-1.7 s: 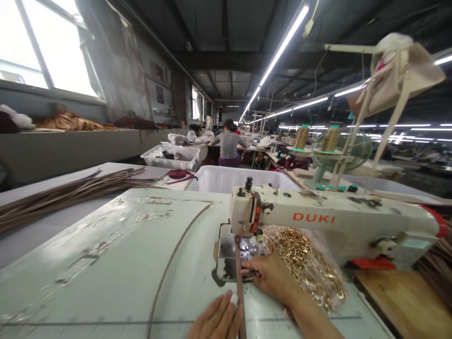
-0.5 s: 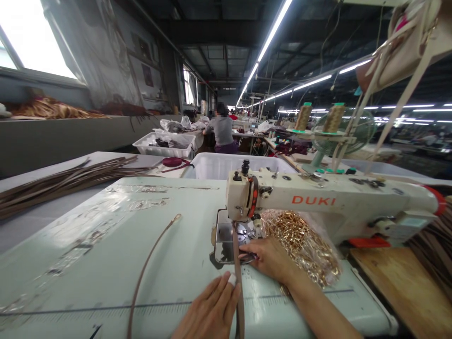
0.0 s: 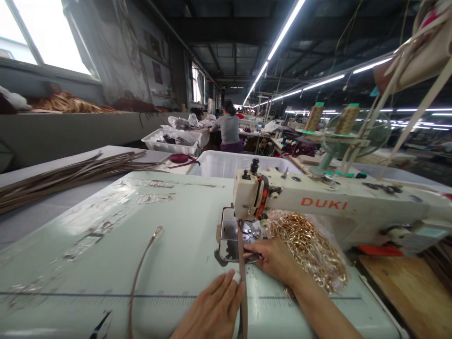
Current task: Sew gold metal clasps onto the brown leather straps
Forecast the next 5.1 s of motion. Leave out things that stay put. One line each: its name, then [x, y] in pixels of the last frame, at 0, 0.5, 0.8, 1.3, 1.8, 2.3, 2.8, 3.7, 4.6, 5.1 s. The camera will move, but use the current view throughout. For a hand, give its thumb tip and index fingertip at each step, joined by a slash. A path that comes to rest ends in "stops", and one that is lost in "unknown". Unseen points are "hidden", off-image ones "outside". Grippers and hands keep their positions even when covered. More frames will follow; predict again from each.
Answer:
brown leather strap: [244, 297] [243, 297] [244, 293] [243, 283] [242, 274] [242, 266] [242, 263] [241, 256] [240, 233] [240, 226]
left hand: [232, 308]/[245, 287] [232, 308]/[245, 287] [230, 311]/[245, 287] [230, 312]/[248, 286] [231, 313]/[245, 286] [239, 335]/[248, 286] [238, 323]/[247, 285] [241, 303]/[246, 288] [242, 235]/[244, 241] [237, 227]/[241, 224]
right hand: [248, 256]/[243, 251] [247, 256]/[243, 250] [247, 256]/[243, 250] [248, 256]/[243, 251] [247, 256]/[242, 250] [247, 256]/[243, 250] [247, 256]/[243, 250] [247, 256]/[243, 251] [257, 253]/[247, 251] [252, 248]/[248, 251]

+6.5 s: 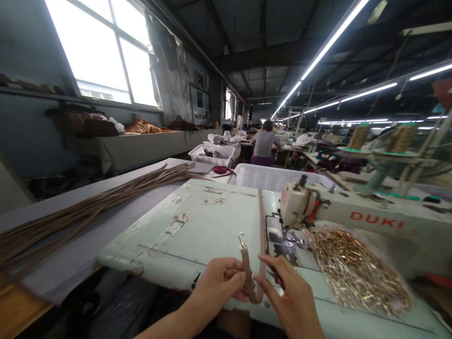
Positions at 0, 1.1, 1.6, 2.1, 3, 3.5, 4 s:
brown leather strap: [263, 235] [250, 236] [244, 240] [242, 239] [241, 238] [242, 239] [245, 236]
dark thread snips: [275, 277] [268, 298] [266, 313] [265, 318] [280, 313] [413, 313] [291, 314]
left hand: [254, 272]/[256, 278] [255, 285]/[256, 304] [258, 295]/[258, 313] [247, 273]/[261, 326] [243, 276]/[261, 326] [231, 278]/[246, 318] [252, 298]/[260, 295]
right hand: [262, 279]/[263, 262] [281, 310]/[263, 299] [259, 310]/[261, 315] [255, 319]/[267, 335] [265, 316]/outside [345, 293]/[375, 336] [293, 323]/[283, 306]

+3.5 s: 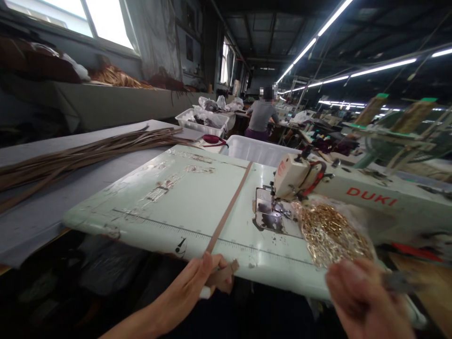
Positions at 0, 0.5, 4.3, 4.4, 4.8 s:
dark thread snips: [401, 282] [275, 278] hidden hidden [307, 260]
left hand: [214, 246]/[227, 279] [235, 264]/[243, 260] unknown
right hand: [334, 261]/[353, 296] [276, 287]/[266, 270] unknown

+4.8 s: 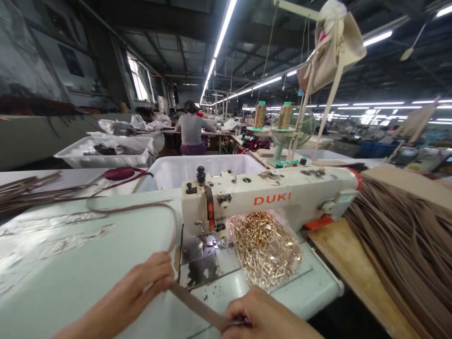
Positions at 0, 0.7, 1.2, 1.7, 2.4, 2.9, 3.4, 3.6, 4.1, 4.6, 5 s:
brown leather strap: [168, 207] [153, 204] [145, 210] [106, 221] [91, 231] [92, 232] [117, 215] [144, 208] [155, 199] [144, 181] [138, 185]
gold metal clasp: hidden hidden [222, 279] [218, 290] [207, 309] [196, 318] [205, 277] [206, 269] hidden hidden hidden
dark thread snips: [239, 323] [249, 290] [256, 267] [251, 303] [241, 290] [223, 322] [218, 272] hidden hidden hidden hidden
left hand: [174, 286]/[174, 297] [196, 286]/[199, 301] [196, 292]/[199, 301] [202, 300]/[207, 306] [191, 319]/[195, 320] [185, 323]/[194, 324] [197, 276]/[201, 278] [200, 266]/[203, 268] [189, 241]/[192, 232] [198, 253]/[205, 252] [197, 253]/[204, 251]
right hand: outside [260, 230]/[250, 229] [229, 273]/[232, 279] [223, 299]/[222, 302] [218, 297]/[223, 301] [199, 323]/[197, 329] [204, 277]/[211, 284] [211, 272]/[206, 273] [217, 264]/[207, 266] [212, 256]/[206, 256] [216, 253]/[203, 255]

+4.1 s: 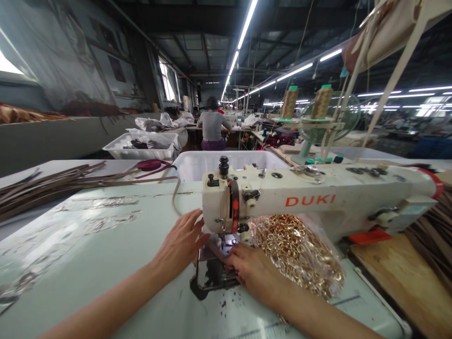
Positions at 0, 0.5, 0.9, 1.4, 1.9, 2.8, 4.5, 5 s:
brown leather strap: [177, 190] [166, 172] [161, 175] [149, 179] [220, 248] [221, 244] [192, 201] [191, 201]
left hand: [208, 237]/[212, 229] [217, 252]/[225, 252] [216, 252]/[223, 251] [215, 249]/[223, 248] [217, 249]/[227, 248] [217, 239]/[224, 235] unknown
right hand: [238, 267]/[226, 268] [232, 257]/[225, 256] [237, 255]/[223, 255] [235, 252]/[224, 246] [237, 254]/[227, 249] [232, 247]/[231, 240] [234, 241]/[231, 240] [236, 240]/[235, 244]

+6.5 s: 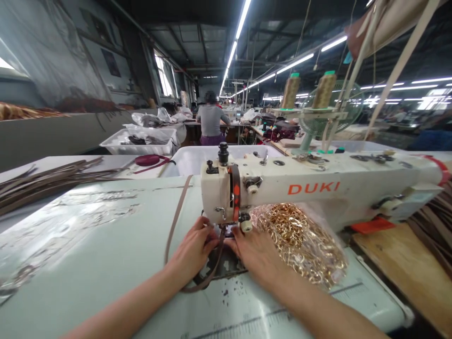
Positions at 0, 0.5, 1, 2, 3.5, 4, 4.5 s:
brown leather strap: [172, 229] [170, 229] [165, 220] [182, 224] [170, 199] [170, 197] [150, 232]
left hand: [214, 237]/[214, 244] [211, 233]/[214, 240] [207, 239]/[209, 228] [222, 307]/[228, 252] unknown
right hand: [228, 239]/[235, 232] [230, 239]/[227, 229] [228, 242]/[237, 233] [244, 237]/[241, 238] [240, 243]/[242, 243] [241, 246]/[242, 244] [237, 241]/[245, 244]

